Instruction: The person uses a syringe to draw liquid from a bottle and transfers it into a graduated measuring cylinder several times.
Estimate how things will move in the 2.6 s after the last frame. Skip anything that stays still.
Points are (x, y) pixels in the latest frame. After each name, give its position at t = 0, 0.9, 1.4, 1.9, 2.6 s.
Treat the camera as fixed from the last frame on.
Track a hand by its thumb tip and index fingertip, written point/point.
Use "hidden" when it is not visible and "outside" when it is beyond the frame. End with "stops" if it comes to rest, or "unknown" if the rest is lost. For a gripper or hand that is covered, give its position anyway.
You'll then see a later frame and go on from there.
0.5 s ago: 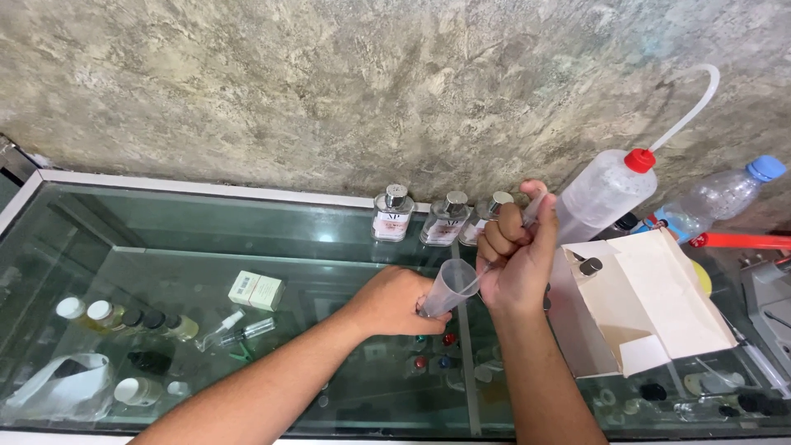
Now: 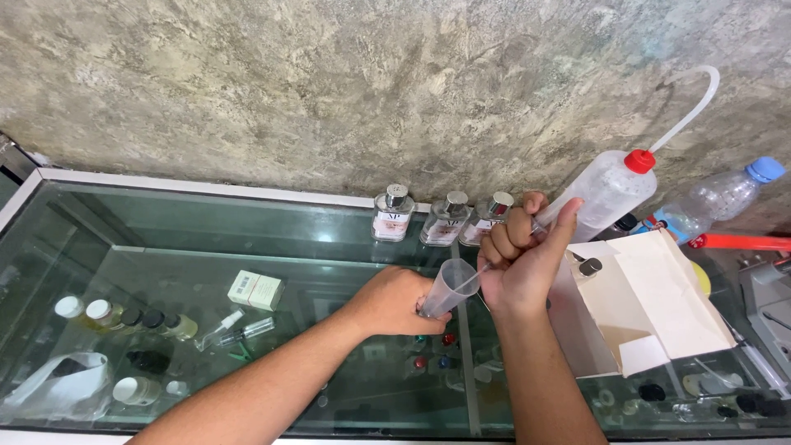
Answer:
clear plastic syringe with needle: (539, 225) (542, 232) (525, 229) (526, 215) (542, 227)
right hand: (580, 204)/(531, 210) (578, 213)/(532, 239) (556, 222)/(527, 217) (546, 199)/(528, 195) (600, 221)/(525, 220)

